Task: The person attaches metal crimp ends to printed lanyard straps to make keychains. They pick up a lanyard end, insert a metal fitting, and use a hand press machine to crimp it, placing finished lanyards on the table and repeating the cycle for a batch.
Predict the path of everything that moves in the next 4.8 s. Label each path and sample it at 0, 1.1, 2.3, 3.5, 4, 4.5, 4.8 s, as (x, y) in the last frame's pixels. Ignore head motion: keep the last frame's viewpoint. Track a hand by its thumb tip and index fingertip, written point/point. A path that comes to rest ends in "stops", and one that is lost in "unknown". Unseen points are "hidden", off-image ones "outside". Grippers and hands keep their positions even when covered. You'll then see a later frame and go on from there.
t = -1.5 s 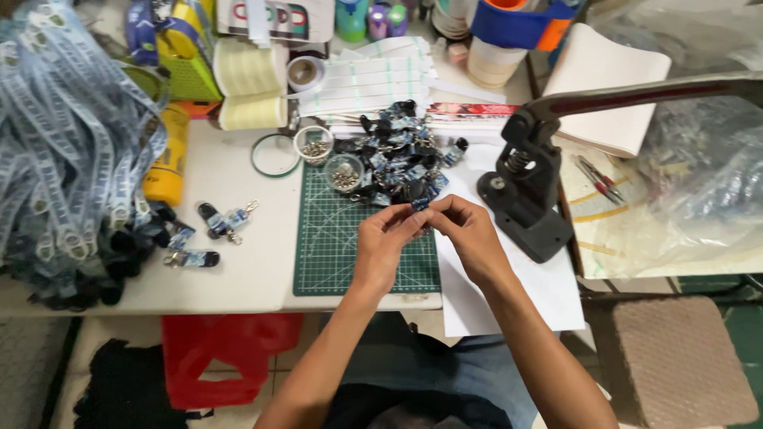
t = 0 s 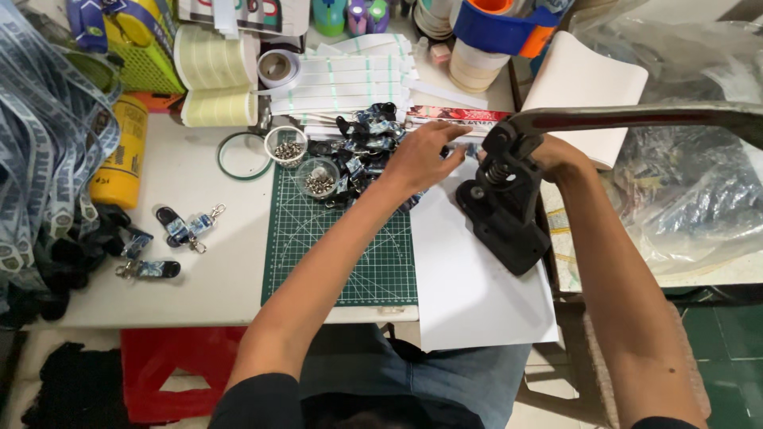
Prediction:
short blue lanyard strap with black buckle and metal clasp: hidden (476, 188) (471, 201) (469, 193) (469, 193) (466, 187) (466, 163)
black hand press with long lever: (513, 161) (513, 161) (521, 174) (501, 216) (511, 173) (511, 164) (511, 162)
left hand: (463, 148)/(467, 130) (472, 187)/(474, 180) (481, 211)/(478, 195) (681, 324)/(712, 256) (474, 157)/(483, 137) (469, 199)/(468, 183) (462, 171)/(455, 157)
right hand: (497, 160)/(488, 155) (498, 161)/(499, 161) (630, 181)/(631, 189) (579, 245)/(592, 233) (605, 169)/(619, 141) (606, 97)/(615, 87) (604, 92)/(619, 76)

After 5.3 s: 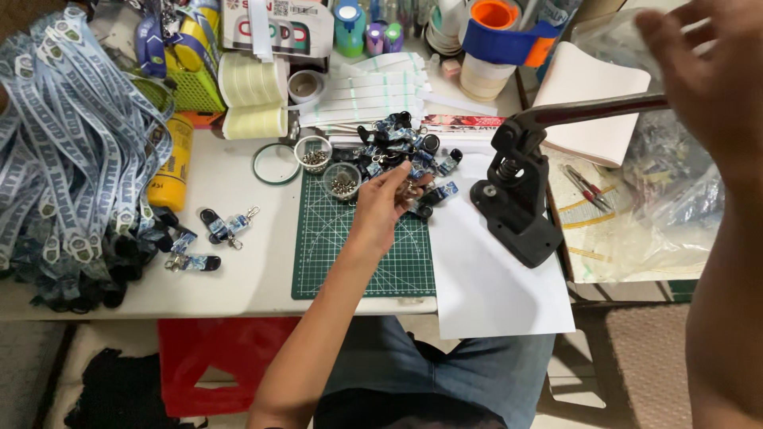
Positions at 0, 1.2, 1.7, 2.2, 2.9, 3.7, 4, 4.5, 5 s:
short blue lanyard strap with black buckle and metal clasp: (217, 228) (217, 228) (212, 223) (228, 217) (383, 210) (386, 213) (387, 213) (392, 210) (322, 227)
left hand: (408, 165)/(418, 171) (266, 257)/(263, 252) (235, 234)/(216, 225) (220, 220)/(226, 218) (374, 218)/(376, 212) (380, 222)/(380, 215) (383, 223)/(383, 215) (384, 226)/(384, 219) (319, 234)/(318, 226)
right hand: (652, 36)/(661, 26) (366, 179)/(362, 178) (352, 180)/(350, 178) (360, 162)/(361, 162) (409, 222)/(405, 220) (398, 220)/(394, 216) (394, 220)/(393, 216) (393, 221)/(395, 229) (337, 177)/(334, 168)

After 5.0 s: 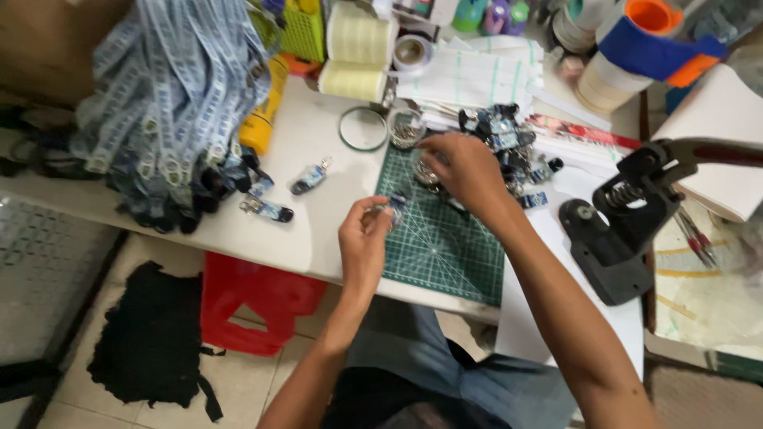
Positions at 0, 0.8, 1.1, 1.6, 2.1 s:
short blue lanyard strap with black buckle and metal clasp: (395, 206) (403, 223) (415, 211) (447, 210) (449, 212)
left hand: (389, 212)/(389, 203) (402, 221)/(398, 214) (406, 210)/(409, 211) (442, 218)/(438, 208) (442, 222)/(442, 209)
right hand: (423, 158)/(421, 148) (412, 119)/(417, 118) (447, 191)/(443, 187) (456, 220)/(457, 213) (455, 221)/(459, 217)

